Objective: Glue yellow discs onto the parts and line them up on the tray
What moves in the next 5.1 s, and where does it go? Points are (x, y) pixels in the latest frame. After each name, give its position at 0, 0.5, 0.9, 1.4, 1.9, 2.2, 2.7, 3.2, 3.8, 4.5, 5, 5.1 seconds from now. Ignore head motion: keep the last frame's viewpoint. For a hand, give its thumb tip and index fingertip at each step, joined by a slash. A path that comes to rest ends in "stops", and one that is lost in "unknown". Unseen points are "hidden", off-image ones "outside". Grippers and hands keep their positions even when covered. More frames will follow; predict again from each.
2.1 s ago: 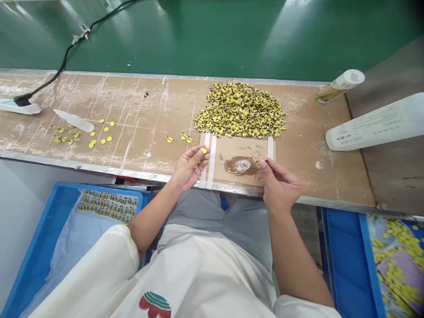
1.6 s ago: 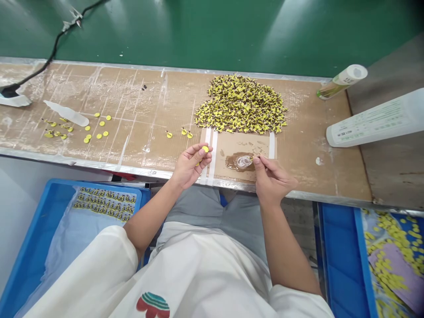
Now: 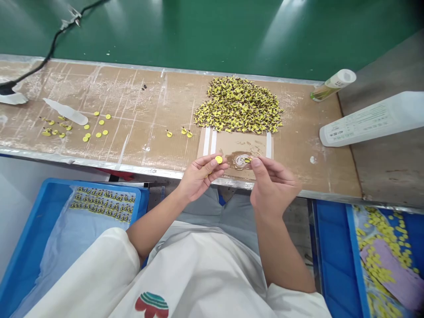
yellow disc: (219, 159) (221, 162) (221, 161) (220, 161) (210, 160) (202, 161) (195, 163) (189, 161) (188, 154) (188, 142) stops
small yellow and brown part: (248, 160) (226, 161) (225, 160) (221, 160) (210, 159) (202, 159) (195, 162) (190, 161) (188, 154) (188, 145) (188, 141) (188, 140)
handful of yellow discs: hidden hidden hidden (202, 170) (192, 172) (186, 173) hidden hidden (178, 172) (169, 170) stops
left hand: (217, 161)/(220, 155) (221, 165)/(223, 159) (220, 165)/(222, 158) (219, 164)/(220, 158) (211, 163)/(212, 158) (203, 165)/(204, 157) (195, 168)/(196, 160) (190, 166)/(190, 160) (180, 158)/(186, 154) (165, 159)/(173, 153) stops
right hand: (253, 160)/(259, 158) (233, 162)/(238, 159) (231, 162)/(235, 159) (227, 164)/(231, 160) (216, 163)/(220, 158) (207, 162)/(211, 158) (199, 164)/(203, 159) (193, 163)/(197, 158) (191, 153)/(195, 149) (189, 142)/(190, 140) (189, 142)/(192, 137) (189, 147)/(191, 140)

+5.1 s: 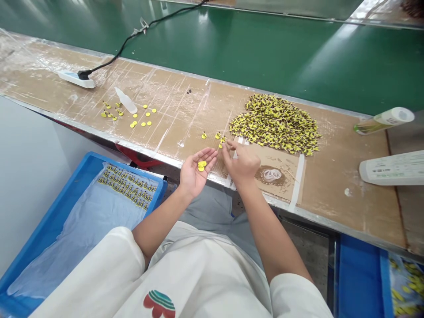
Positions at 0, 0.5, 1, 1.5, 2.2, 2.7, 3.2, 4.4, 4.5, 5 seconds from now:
yellow disc: hidden (208, 169) (225, 168) (225, 163) (224, 156) (229, 153) (233, 154) (233, 155) (233, 154) (238, 156)
handful of yellow discs: (202, 165) (208, 166) (215, 174) (217, 172) (219, 170) (222, 165) hidden hidden hidden hidden
left hand: (199, 156)/(209, 149) (205, 156)/(217, 153) (219, 164)/(228, 161) (230, 171)/(235, 169) (221, 157)/(224, 150) (226, 154)/(227, 151) (233, 158)/(234, 151) (232, 158)/(233, 151) (232, 158)/(234, 151) (236, 159)/(237, 152)
right hand: (224, 149)/(226, 144) (208, 176)/(209, 170) (228, 169)/(231, 167) (234, 174)/(237, 167) (305, 158)/(310, 154) (291, 150)/(293, 145) (291, 150)/(294, 148) (312, 162)/(305, 163) (307, 163)/(302, 162) (310, 166)/(316, 160)

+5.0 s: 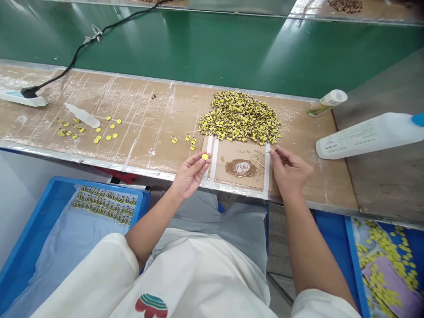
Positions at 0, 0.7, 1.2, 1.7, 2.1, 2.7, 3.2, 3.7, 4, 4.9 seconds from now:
yellow disc: (205, 156) (211, 160) (210, 161) (211, 162) (216, 166) (217, 168) (216, 168) (215, 168) (215, 168) (208, 168)
small yellow and brown part: (270, 148) (248, 165) (250, 164) (248, 163) (242, 164) (223, 167) (219, 167) (218, 167) (217, 167) (209, 167)
left hand: (204, 161)/(204, 153) (211, 165)/(211, 157) (210, 164)/(210, 157) (211, 165)/(211, 157) (215, 168)/(217, 162) (216, 170)/(219, 164) (215, 169)/(217, 164) (214, 169)/(216, 164) (214, 169)/(216, 164) (208, 172)/(210, 164)
right hand: (271, 154)/(276, 147) (252, 167)/(256, 162) (254, 167)/(258, 162) (252, 167)/(254, 163) (247, 166)/(252, 164) (227, 169)/(232, 165) (224, 172)/(229, 167) (223, 171)/(228, 165) (222, 171)/(228, 166) (215, 171)/(217, 167)

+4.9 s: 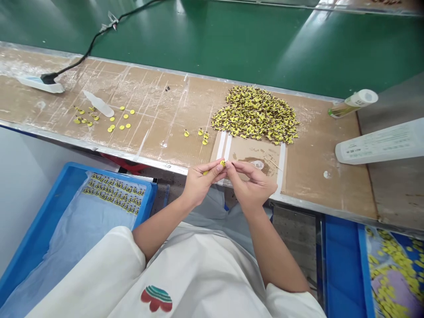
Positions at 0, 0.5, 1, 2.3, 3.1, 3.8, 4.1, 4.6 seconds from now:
yellow disc: (223, 163) (210, 161) (203, 146) (197, 148) stops
small yellow and brown part: (224, 163) (211, 160) (204, 145) (197, 146) stops
yellow disc: hidden hidden hidden (198, 175) (211, 163) (209, 162) (213, 161) (213, 161)
handful of yellow discs: hidden hidden (182, 171) hidden (206, 173) hidden hidden hidden
left hand: (223, 167)/(224, 160) (209, 164)/(211, 159) (181, 156)/(190, 154) (199, 163)/(204, 165) (209, 163)/(213, 160) (209, 163)/(208, 158) (212, 163)/(212, 157) (213, 164)/(213, 156)
right hand: (229, 166)/(233, 163) (215, 162)/(219, 158) (206, 146)/(209, 142) (202, 178)/(199, 176) (256, 151)/(260, 151) (297, 140)/(295, 140) (279, 151)/(278, 147) (289, 156)/(293, 152)

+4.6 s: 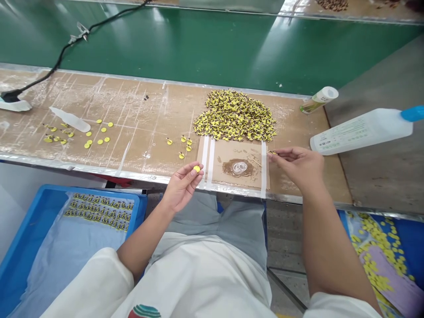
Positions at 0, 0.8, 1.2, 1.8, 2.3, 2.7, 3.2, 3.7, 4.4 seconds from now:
yellow disc: (197, 169) (202, 166) (202, 165) (201, 166) (204, 168) (214, 173) (213, 174) stops
small yellow and brown part: (270, 154) (247, 164) (246, 163) (246, 163) (255, 167) (222, 172) (217, 173) (216, 173) (211, 174)
handful of yellow discs: hidden hidden hidden (193, 181) (199, 179) (207, 185) (206, 185) hidden hidden
left hand: (197, 171)/(196, 163) (201, 167)/(202, 162) (201, 166)/(204, 162) (199, 167)/(202, 161) (203, 169)/(206, 164) (212, 172)/(219, 169) (211, 173)/(219, 170) (211, 173)/(218, 170) (210, 174)/(214, 170)
right hand: (268, 155)/(272, 151) (252, 167)/(254, 163) (249, 168)/(251, 164) (250, 169)/(251, 163) (259, 167)/(264, 164) (228, 175)/(234, 167) (225, 177)/(229, 170) (223, 180)/(227, 171) (219, 179)/(218, 173)

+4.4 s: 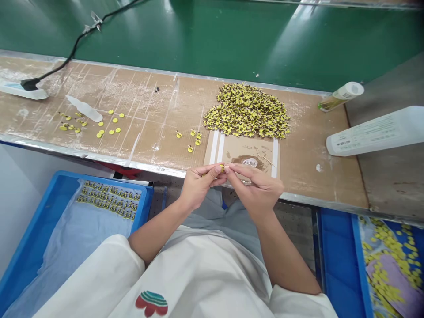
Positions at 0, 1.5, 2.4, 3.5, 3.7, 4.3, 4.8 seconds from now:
yellow disc: (222, 167) (190, 167) (196, 151) stops
small yellow and brown part: (223, 166) (191, 166) (197, 149) stops
yellow disc: hidden hidden hidden (201, 178) (206, 177) (205, 167) (208, 162)
handful of yellow discs: hidden hidden (175, 177) hidden hidden (202, 176) hidden
left hand: (221, 168)/(225, 164) (189, 170)/(193, 164) (171, 163)/(183, 159) (198, 179)/(205, 174) (202, 179)/(209, 175) (204, 168)/(205, 162) (209, 168)/(208, 159)
right hand: (229, 173)/(230, 166) (195, 168)/(199, 161) (199, 153)/(201, 147) (202, 181)/(203, 176) (207, 181)/(210, 175) (270, 141)/(278, 134) (272, 135)/(273, 135)

